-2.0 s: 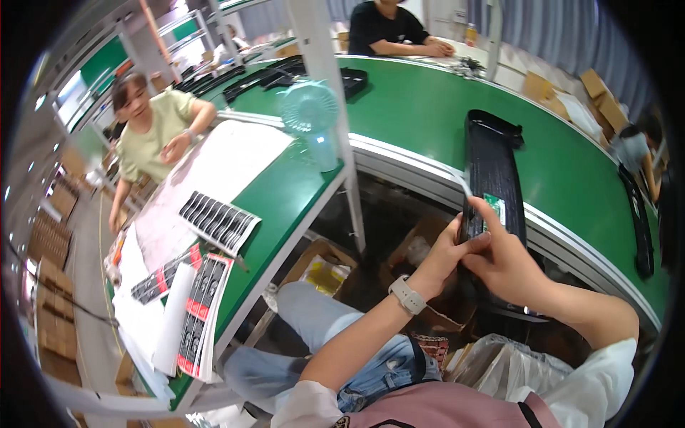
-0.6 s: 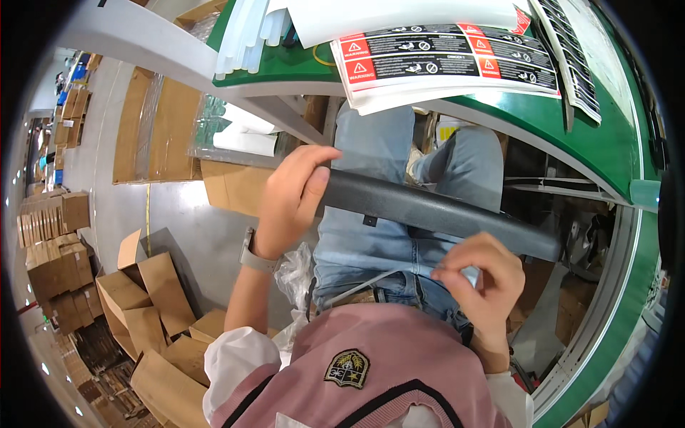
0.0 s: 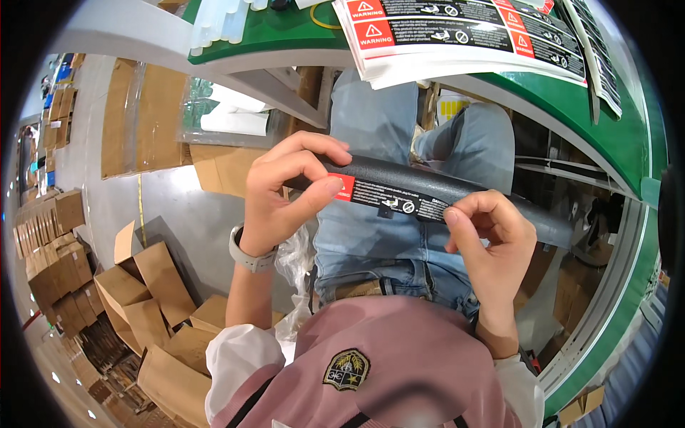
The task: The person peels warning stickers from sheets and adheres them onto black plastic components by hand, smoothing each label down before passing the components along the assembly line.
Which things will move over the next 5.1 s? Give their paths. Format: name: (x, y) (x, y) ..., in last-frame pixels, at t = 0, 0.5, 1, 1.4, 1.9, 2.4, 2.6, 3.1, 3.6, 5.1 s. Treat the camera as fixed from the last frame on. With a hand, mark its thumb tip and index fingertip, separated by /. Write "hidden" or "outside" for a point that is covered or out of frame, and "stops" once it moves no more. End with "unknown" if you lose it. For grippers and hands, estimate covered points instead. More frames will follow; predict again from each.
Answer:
black plastic console panel: (423, 187) (413, 190) (412, 190) (415, 191) (407, 191) (440, 200) (463, 211) (632, 333) (633, 312) hidden
red and black warning sticker: (387, 199) (383, 204) (379, 204) (378, 205) (376, 205) (370, 196) (375, 197) hidden hidden hidden
white sticker backing sheet: outside outside outside outside outside outside outside outside outside (440, 34)
left hand: (340, 187)/(323, 192) (333, 189)/(313, 197) (330, 188)/(290, 183) (330, 185)/(289, 179) (326, 186)/(287, 187) (312, 173)/(283, 183) (310, 172)/(288, 175) (398, 158)/(394, 150) (441, 40)/(443, 20) outside
right hand: (449, 211)/(456, 214) (442, 210)/(449, 215) (437, 213)/(448, 217) (434, 213)/(445, 216) (446, 221)/(477, 210) (525, 238)/(534, 207) (546, 239)/(553, 221) (584, 364)/(585, 365) (643, 321)/(647, 320) (524, 24)/outside

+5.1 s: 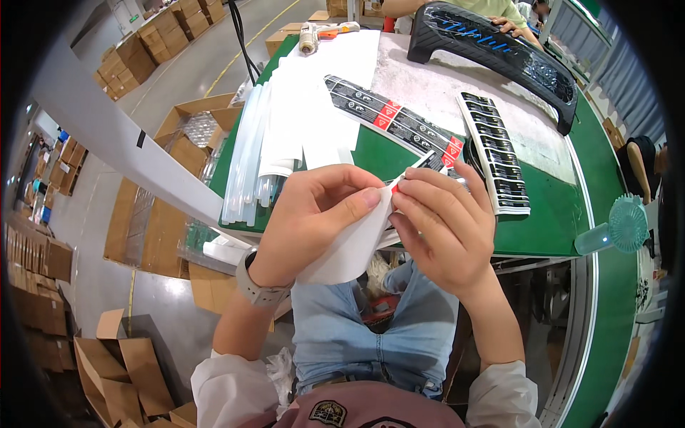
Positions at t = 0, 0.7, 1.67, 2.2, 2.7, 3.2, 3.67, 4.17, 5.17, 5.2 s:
black plastic console panel: hidden hidden hidden hidden hidden hidden hidden (590, 402) (588, 409) (588, 421)
red and black warning sticker: (412, 171) (526, 189) (432, 272) hidden hidden hidden (473, 320) (437, 341) outside outside
white sticker backing sheet: (348, 244) (292, 151) (287, 141) (287, 141) (287, 141) (287, 141) (287, 141) (287, 141) hidden hidden
left hand: (376, 194)/(381, 193) (281, 127)/(279, 120) (415, 315)/(403, 307) (464, 381)/(458, 366) (472, 372)/(462, 365) (474, 371)/(459, 367) (450, 338)/(439, 340) (411, 354)/(398, 345) (431, 332)/(422, 337) (435, 333)/(425, 339)
right hand: (401, 214)/(404, 197) (554, 163)/(543, 152) (434, 355)/(436, 349) (415, 344)/(413, 338) (413, 335)/(413, 329) (417, 315)/(419, 310) (445, 377)/(451, 372) (476, 332)/(464, 321) unknown

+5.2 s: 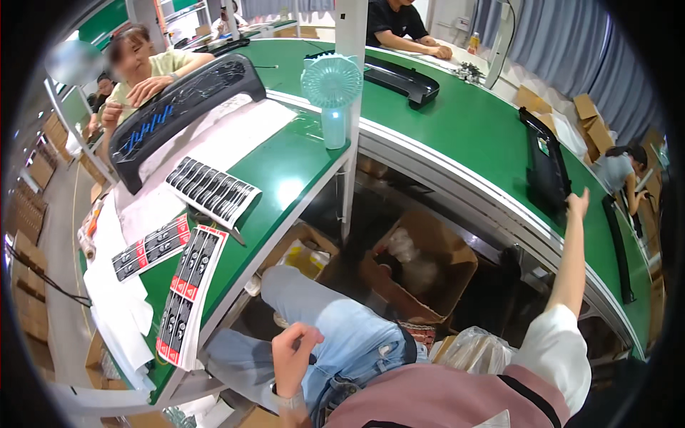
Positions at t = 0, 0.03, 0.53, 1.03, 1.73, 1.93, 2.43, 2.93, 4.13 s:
black plastic console panel: (547, 163) (560, 164) (470, 193) (237, 424) (240, 389) (238, 392) (243, 388) (247, 389) (259, 388)
red and black warning sticker: (566, 236) (570, 232) (613, 194) (537, 278) (273, 384) (268, 392) (265, 397) (271, 402) (273, 405)
left hand: (314, 329)/(317, 337) (316, 327)/(319, 336) (263, 257)/(315, 235) (183, 411)/(205, 383) (232, 414)/(242, 406) (244, 417)/(248, 412) (251, 411)/(249, 415) (254, 414)/(257, 424) (260, 417)/outside
right hand: (581, 198)/(595, 188) (579, 201)/(593, 192) (580, 248)/(599, 207) (395, 233)/(373, 224) (299, 357)/(296, 354) (280, 364)/(282, 364) (281, 372)/(282, 369) (284, 374)/(288, 370) (287, 379)/(290, 375)

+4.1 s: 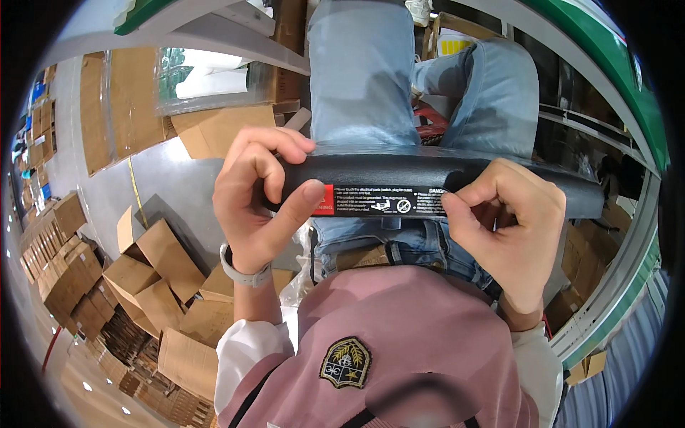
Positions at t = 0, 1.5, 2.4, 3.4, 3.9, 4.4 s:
black plastic console panel: (428, 177) (586, 351) (629, 284) hidden hidden hidden
left hand: (319, 183)/(269, 199) (250, 149)/(270, 134) unknown
right hand: (450, 196)/(471, 208) (581, 241)/(595, 232) (621, 322)/(624, 323) unknown

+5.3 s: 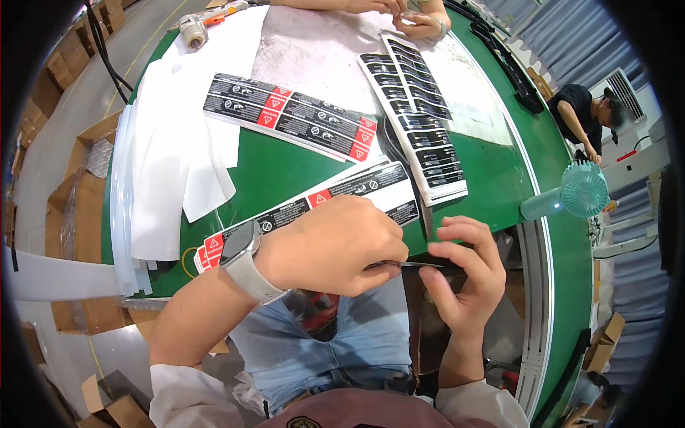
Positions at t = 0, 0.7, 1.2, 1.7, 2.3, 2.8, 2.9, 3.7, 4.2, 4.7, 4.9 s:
black plastic console panel: (572, 369) (572, 369) (571, 369) (564, 392) (503, 399) (349, 355) (323, 362) (325, 347) (319, 347) (305, 354) (303, 353)
red and black warning sticker: (407, 264) hidden hidden (588, 370) (529, 407) (386, 315) (360, 342) (300, 365) (296, 363) (289, 365) (290, 365)
left hand: (385, 272)/(385, 263) (366, 226)/(372, 202) (446, 220)/(434, 205) (540, 366)/(536, 361) (375, 413)/(446, 373) (292, 359)/(288, 332) (276, 349)/(271, 332) (264, 361)/(254, 364) (260, 354)/(250, 363) (261, 355)/(234, 367) (262, 354)/(231, 363)
right hand: (427, 264)/(439, 244) (577, 290)/(604, 290) (548, 383)/(574, 375) (515, 400)/(572, 375) (513, 384)/(526, 382) (404, 328)/(405, 321) (393, 344)/(397, 333) (340, 357)/(350, 356) (332, 355)/(345, 359) stops

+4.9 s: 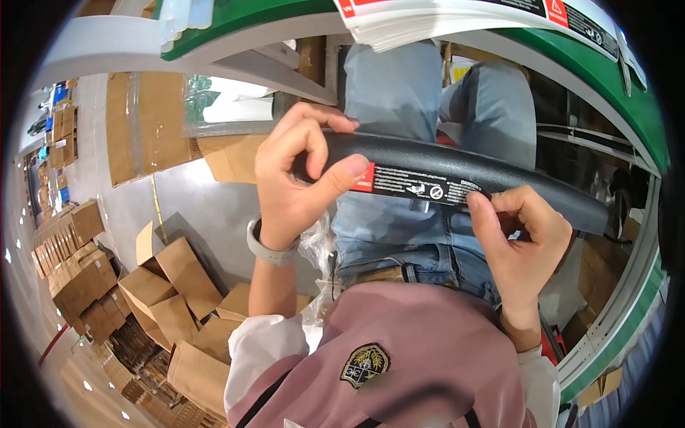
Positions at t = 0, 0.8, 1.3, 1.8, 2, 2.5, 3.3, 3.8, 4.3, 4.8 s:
black plastic console panel: (444, 171) (462, 168) (449, 163) (566, 231) (607, 122) (645, 317) hidden hidden hidden hidden
red and black warning sticker: (415, 185) (411, 184) (402, 174) (390, 177) hidden hidden hidden hidden hidden hidden
sheet of warning stickers: (492, 9) (492, 9) (492, 9) (492, 9) (492, 9) (492, 9) outside outside outside outside
left hand: (366, 163)/(309, 173) (359, 162)/(306, 170) (343, 153)/(294, 164) (305, 146)/(284, 152) (216, 156)/(238, 144) (396, 55)/(376, 56) unknown
right hand: (473, 196)/(489, 214) (465, 198)/(490, 216) (494, 199)/(462, 160) (586, 215)/(594, 198) (605, 316)/(615, 312) (624, 347)/(623, 347) unknown

